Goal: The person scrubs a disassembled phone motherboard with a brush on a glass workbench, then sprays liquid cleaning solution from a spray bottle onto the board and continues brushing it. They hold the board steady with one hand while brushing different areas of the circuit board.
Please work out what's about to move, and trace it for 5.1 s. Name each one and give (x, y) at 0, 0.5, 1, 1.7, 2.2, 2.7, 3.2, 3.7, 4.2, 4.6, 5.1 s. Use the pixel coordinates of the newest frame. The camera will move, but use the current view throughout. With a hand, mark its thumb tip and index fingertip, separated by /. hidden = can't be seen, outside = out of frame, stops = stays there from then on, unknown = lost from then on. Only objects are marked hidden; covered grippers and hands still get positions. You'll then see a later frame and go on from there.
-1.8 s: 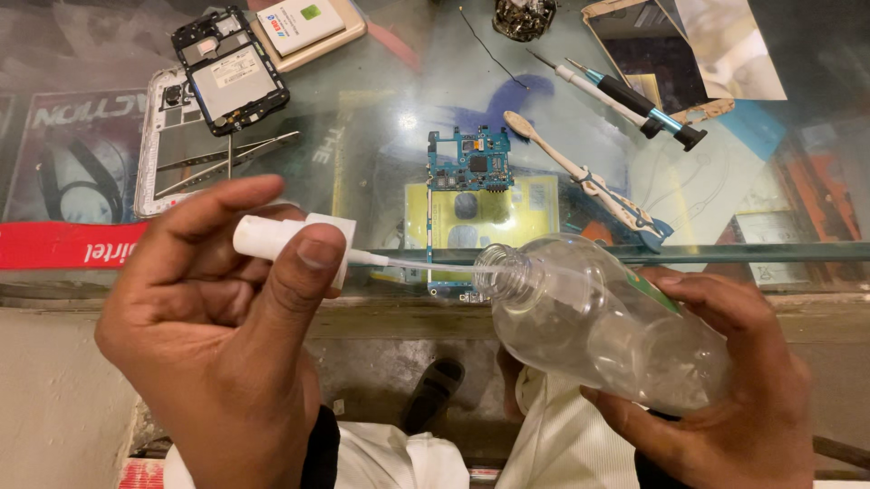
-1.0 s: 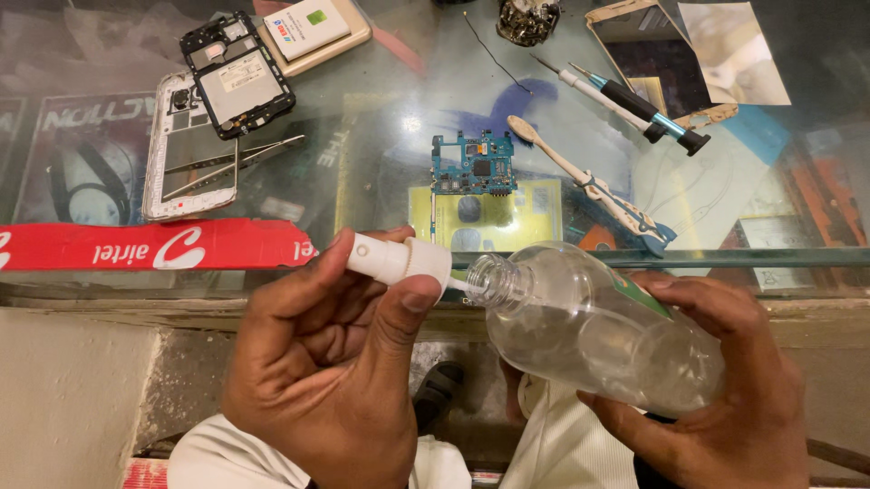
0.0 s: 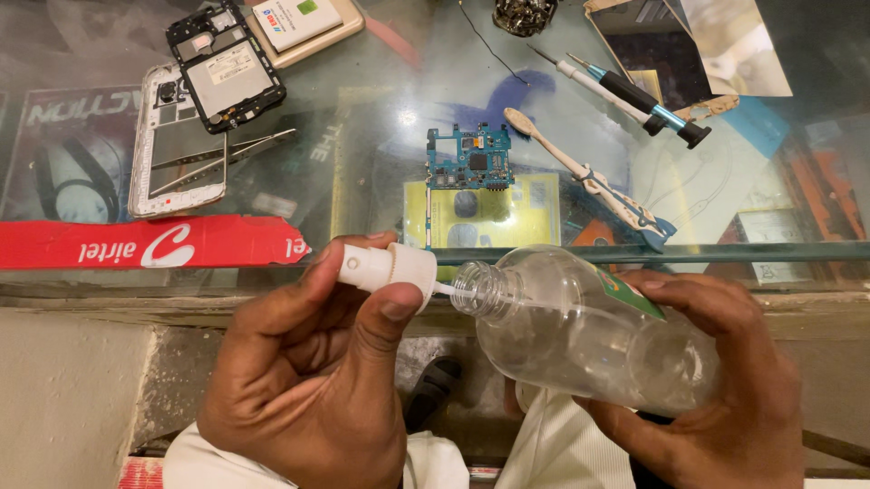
white spray pump with dip tube: (398, 270) (400, 271) (401, 269) (394, 263) (217, 206) (189, 204) (145, 195) (136, 201) (132, 221) (99, 246) (87, 273)
clear plastic PCB cleaner bottle: (593, 331) (593, 330) (594, 332) (595, 327) (609, 303) (614, 298) (664, 287) (700, 281) (692, 284) stops
left hand: (404, 288)/(335, 256) (403, 301)/(335, 266) (400, 288)/(337, 252) (392, 285)/(317, 246) (162, 205)/(149, 203) (128, 206)/(124, 211) (78, 209)/(102, 216) (122, 213)/(64, 233) (123, 243)/(53, 259) (104, 259)/(22, 269) (99, 295)/(34, 294)
right hand: (584, 387)/(652, 282) (583, 384)/(652, 282) (586, 386)/(652, 282) (585, 387)/(653, 281) (586, 375)/(671, 267) (589, 372)/(672, 266) (628, 364)/(737, 259) (646, 354)/(773, 257) stops

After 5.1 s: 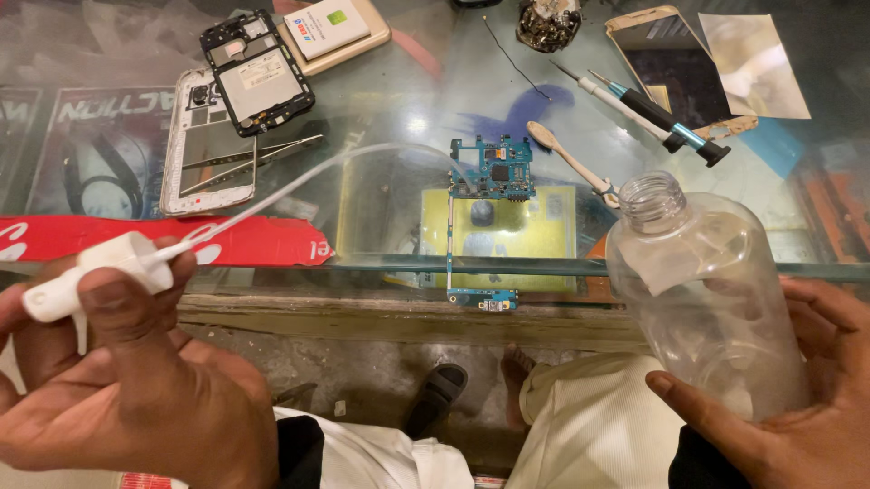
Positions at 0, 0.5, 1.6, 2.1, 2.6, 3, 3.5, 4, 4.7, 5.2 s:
white spray pump with dip tube: (114, 268) (105, 276) (143, 255) (171, 219) (196, 255) (125, 295) (121, 268) (146, 261) (413, 127) (420, 109)
clear plastic PCB cleaner bottle: (704, 297) (702, 298) (719, 300) (716, 301) (713, 300) (703, 302) (667, 306) (644, 307) (547, 269) (568, 262)
left hand: (127, 289)/(61, 286) (126, 297)/(62, 280) (173, 277)/(65, 297) (185, 234)/(72, 258) (216, 257)/(98, 292) (172, 318)/(56, 331) (92, 323)/(43, 301) (108, 304)/(70, 291) (427, 140)/(365, 67) (458, 141)/(381, 56)
right hand: (651, 371)/(781, 275) (652, 371)/(780, 279) (662, 376)/(742, 285) (661, 374)/(753, 279) (656, 369)/(771, 270) (649, 367)/(780, 274) (623, 370)/(745, 280) (598, 371)/(714, 285) (517, 323)/(598, 262) (561, 355)/(670, 249)

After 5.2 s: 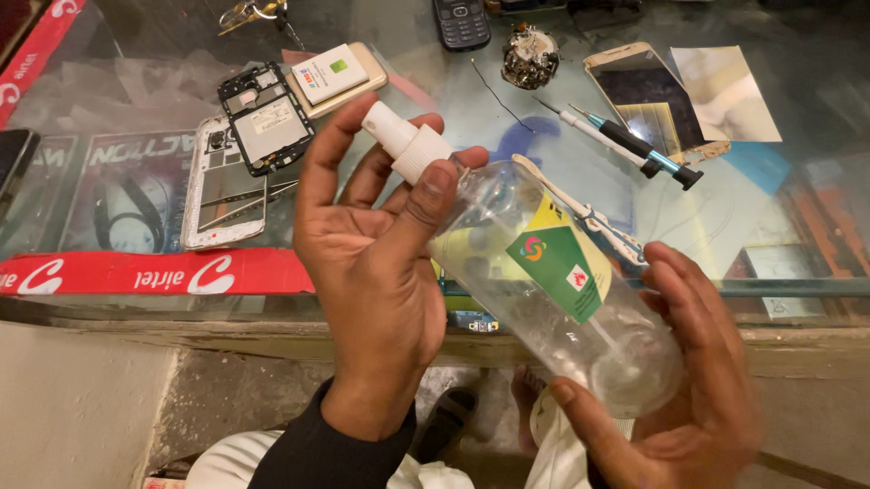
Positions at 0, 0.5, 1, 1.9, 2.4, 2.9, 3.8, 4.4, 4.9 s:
white spray pump with dip tube: (412, 147) (426, 132) (430, 142) (437, 149) (429, 157) (420, 161) (769, 42) hidden hidden
clear plastic PCB cleaner bottle: (555, 283) (546, 275) (543, 275) (560, 287) (552, 289) (540, 296) (749, 248) (803, 130) (764, 139)
white and blue toothbrush: (587, 215) (587, 215) (587, 215) (587, 215) (587, 215) (587, 215) (587, 215) (587, 215) (598, 179)
left hand: (446, 174)/(376, 101) (423, 145)/(401, 97) (410, 149)/(401, 109) (409, 151)/(413, 122) (428, 158)/(433, 131) (426, 163)/(440, 143) (504, 192)/(484, 95) (417, 284)/(442, 239) (527, 342)/(476, 267)
right hand: (556, 373)/(653, 268) (537, 342)/(639, 301) (529, 332)/(602, 323) (549, 346)/(621, 356) (541, 349)/(627, 336) (531, 372)/(609, 326) (646, 341)/(780, 259) (756, 176)/(831, 131) (625, 211)/(616, 159)

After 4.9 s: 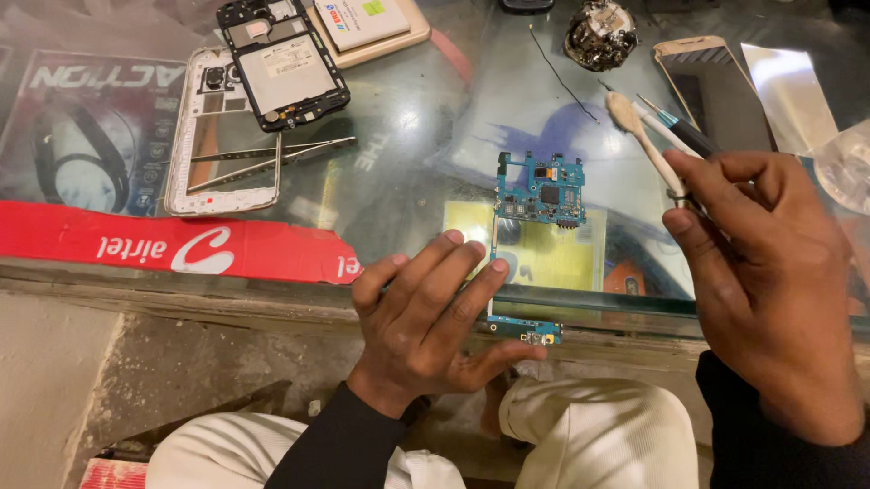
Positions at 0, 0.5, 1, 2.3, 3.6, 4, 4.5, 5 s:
white and blue toothbrush: (674, 187) (585, 247) (607, 214) (631, 218) (627, 238) (637, 212) (603, 228) (606, 222)
left hand: (544, 348)/(499, 263) (530, 330)/(500, 262) (553, 305)/(503, 263) (531, 301)/(516, 215) (586, 295)/(501, 213) (595, 307)/(498, 212) (594, 302)/(501, 214) (587, 299)/(499, 213)
right hand: (665, 220)/(666, 163) (613, 260)/(584, 220) (607, 229)/(588, 186) (642, 226)/(638, 191) (634, 237)/(640, 199) (620, 237)/(623, 201) (601, 228)/(597, 200) (599, 217)/(600, 191)

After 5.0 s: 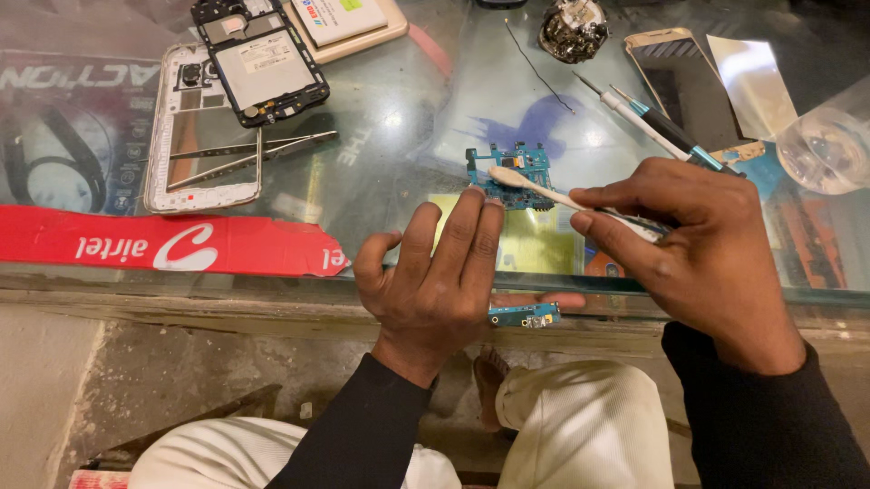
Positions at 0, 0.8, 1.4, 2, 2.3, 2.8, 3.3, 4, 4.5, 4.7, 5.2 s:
white and blue toothbrush: (585, 208) (585, 226) (613, 218) (597, 215) (587, 227) (590, 227) (604, 204) (624, 195) (606, 216) (597, 221) (597, 201)
blue phone motherboard: (510, 178) (512, 178) (511, 165) (502, 158) (502, 159) (500, 160) (490, 163) (493, 174) (494, 182) (498, 186) (502, 191)
left hand: (570, 285)/(482, 204) (563, 282)/(484, 207) (558, 292)/(476, 229) (580, 293)/(491, 214) (581, 295)/(488, 213) (588, 299)/(489, 212) (586, 299)/(489, 221) (569, 294)/(494, 206) (569, 285)/(491, 216) (572, 289)/(491, 216) (583, 299)/(490, 227)
right hand: (578, 205)/(579, 180) (594, 232)/(596, 202) (609, 232)/(604, 200) (597, 218)/(598, 191) (596, 233)/(597, 203) (589, 228)/(589, 199) (602, 217)/(603, 192) (625, 208)/(631, 180) (601, 225)/(603, 193) (592, 226)/(593, 193) (593, 214)/(596, 184)

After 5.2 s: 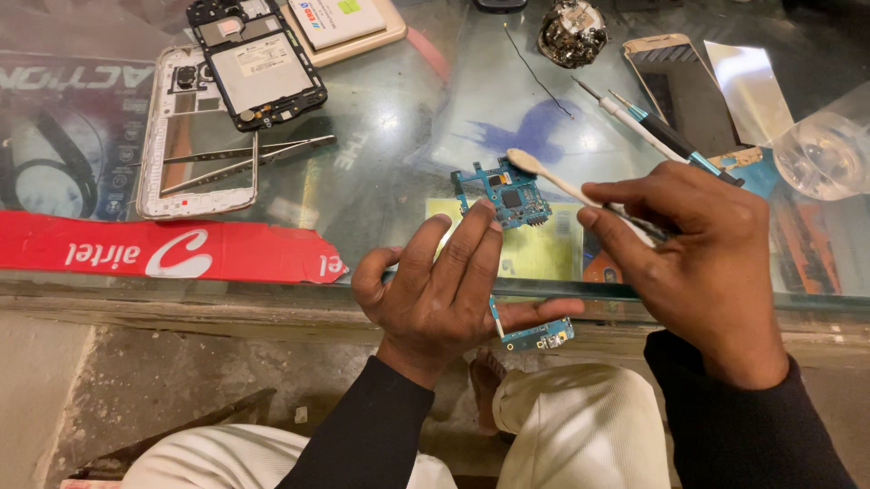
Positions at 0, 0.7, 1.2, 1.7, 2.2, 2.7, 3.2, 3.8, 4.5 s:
white and blue toothbrush: (595, 205) (570, 195) (602, 200) (592, 226) (610, 211) (621, 236) (617, 225) (568, 223) (561, 196)
left hand: (581, 304)/(488, 231) (578, 305)/(487, 234) (578, 305)/(488, 231) (577, 303)/(488, 231) (576, 304)/(489, 232) (585, 307)/(493, 233) (555, 301)/(488, 235) (539, 297)/(481, 252) (543, 292)/(487, 259)
right hand: (591, 219)/(594, 188) (581, 222)/(556, 179) (607, 216)/(598, 185) (614, 223)/(602, 195) (624, 225)/(601, 197) (635, 243)/(624, 215) (638, 238)/(629, 217) (580, 230)/(577, 213) (573, 215)/(565, 196)

